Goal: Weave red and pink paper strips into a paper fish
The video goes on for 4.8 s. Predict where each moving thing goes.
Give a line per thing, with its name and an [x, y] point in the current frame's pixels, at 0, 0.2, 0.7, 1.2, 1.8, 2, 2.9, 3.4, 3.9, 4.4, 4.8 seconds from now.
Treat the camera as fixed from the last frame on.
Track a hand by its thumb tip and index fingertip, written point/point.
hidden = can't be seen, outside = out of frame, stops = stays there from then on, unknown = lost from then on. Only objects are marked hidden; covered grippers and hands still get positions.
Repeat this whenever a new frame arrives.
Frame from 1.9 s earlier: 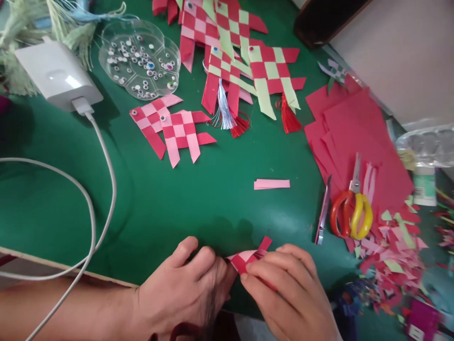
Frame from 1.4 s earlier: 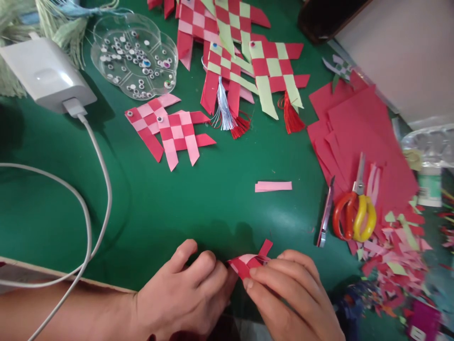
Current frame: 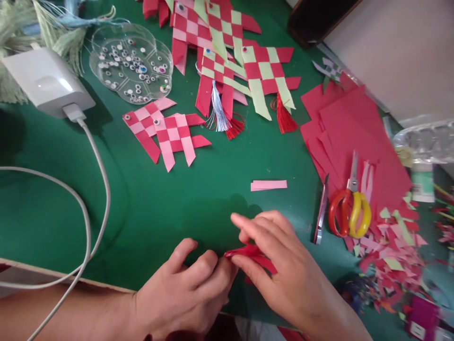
partly woven red and pink paper fish: [245, 253] [241, 260] [246, 260] [244, 249] [244, 248] [243, 248] [246, 262] [237, 244] [243, 254] [249, 258] [249, 257]
left hand: [230, 288]/[235, 265] [231, 288]/[228, 267] [229, 282]/[224, 270] [228, 285]/[235, 260] [229, 293]/[239, 264] [227, 291]/[239, 265] [224, 289]/[239, 270] [224, 289]/[237, 269] [225, 292]/[238, 273] [228, 291]/[241, 269] [227, 296]/[241, 270]
right hand: [238, 248]/[229, 221] [248, 267]/[236, 275] [258, 279]/[242, 286] [272, 269]/[285, 242] [256, 249]/[254, 242] [258, 251]/[253, 253] [270, 266]/[258, 252] [246, 255]/[228, 244] [259, 268]/[249, 248] [273, 275]/[269, 254] [247, 300]/[256, 290]

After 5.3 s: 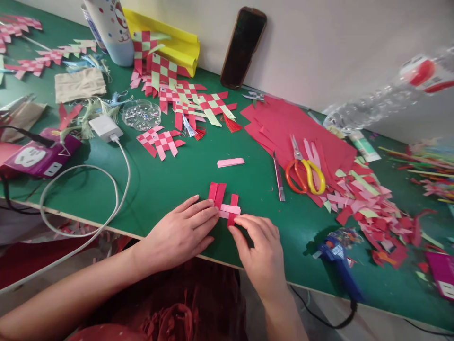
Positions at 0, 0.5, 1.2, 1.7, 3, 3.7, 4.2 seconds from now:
right hand: [234, 225]/[234, 221] [232, 226]/[233, 229] [240, 197]/[233, 193] [233, 198]/[234, 202] [252, 224]/[247, 216] [224, 225]/[227, 220] [222, 224]/[229, 224]

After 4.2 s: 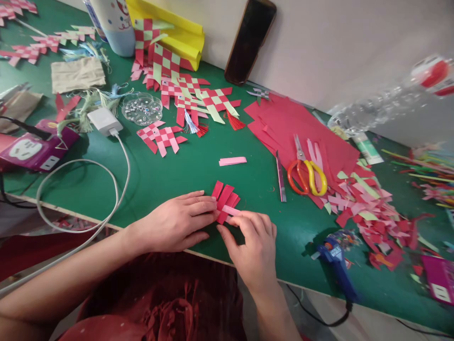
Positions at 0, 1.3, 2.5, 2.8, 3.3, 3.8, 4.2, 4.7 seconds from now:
partly woven red and pink paper fish: [225, 205] [224, 204] [226, 203] [226, 203] [226, 219] [222, 242] [224, 233] [222, 207]
left hand: [208, 234]/[222, 219] [209, 235]/[222, 217] [217, 246]/[228, 211] [219, 242]/[225, 210] [213, 262]/[223, 227] [207, 267]/[217, 254] [217, 241]/[221, 242] [225, 203]/[218, 204]
right hand: [223, 224]/[229, 224] [241, 205]/[239, 196] [252, 189]/[243, 181] [236, 223]/[229, 209] [225, 250]/[225, 230] [233, 264]/[219, 256] [230, 241]/[222, 242] [227, 204]/[222, 191]

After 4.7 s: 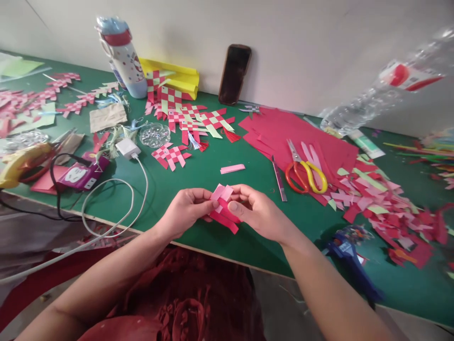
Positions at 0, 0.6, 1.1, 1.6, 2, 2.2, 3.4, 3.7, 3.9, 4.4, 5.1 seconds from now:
partly woven red and pink paper fish: [223, 207] [219, 199] [217, 195] [214, 199] [215, 193] [217, 193] [216, 198] [219, 207] [217, 199] [217, 202] [218, 209]
left hand: [224, 202]/[220, 205] [220, 195]/[218, 196] [218, 191]/[218, 193] [217, 182]/[213, 196] [221, 208]/[221, 201] [222, 209]/[220, 199] [218, 198]/[216, 203] [222, 208]/[218, 215] [218, 200]/[216, 207] [219, 202]/[218, 207] [222, 209]/[220, 213]
right hand: [225, 202]/[223, 194] [220, 196]/[220, 199] [221, 191]/[223, 198] [217, 195]/[221, 203] [223, 190]/[225, 197] [223, 191]/[225, 198] [218, 195]/[218, 193] [221, 184]/[221, 181] [223, 190]/[227, 181] [221, 199]/[225, 206] [212, 193]/[218, 196]

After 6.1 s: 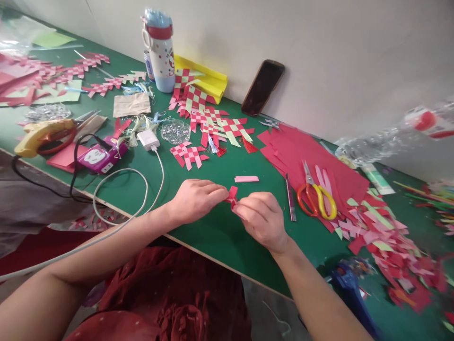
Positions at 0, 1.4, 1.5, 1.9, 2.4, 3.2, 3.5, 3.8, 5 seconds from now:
partly woven red and pink paper fish: [233, 199] [222, 215] stops
left hand: [223, 196]/[225, 200] [212, 274]/[223, 229] [213, 272]/[223, 229] [211, 268]/[224, 228] [206, 264]/[220, 228] [208, 263]/[225, 227] stops
right hand: [239, 208]/[232, 211] [244, 237]/[228, 231] [238, 233]/[229, 225] [228, 230]/[225, 222] [228, 231]/[225, 223] [228, 231]/[226, 224] [232, 234]/[227, 224] [238, 240]/[234, 236] [232, 236]/[230, 229]

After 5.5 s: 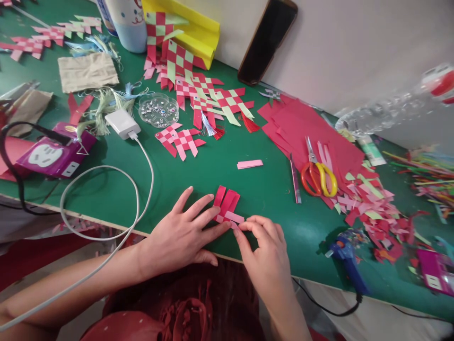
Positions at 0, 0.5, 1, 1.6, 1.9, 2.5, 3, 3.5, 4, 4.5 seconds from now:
right hand: [237, 227]/[240, 228] [237, 228]/[240, 229] [239, 226]/[240, 222] [237, 224]/[236, 220] [239, 223]/[239, 216] [244, 215]/[241, 202] [242, 216]/[238, 203] [239, 217]/[235, 204] [241, 218]/[236, 205] [244, 217]/[238, 207]

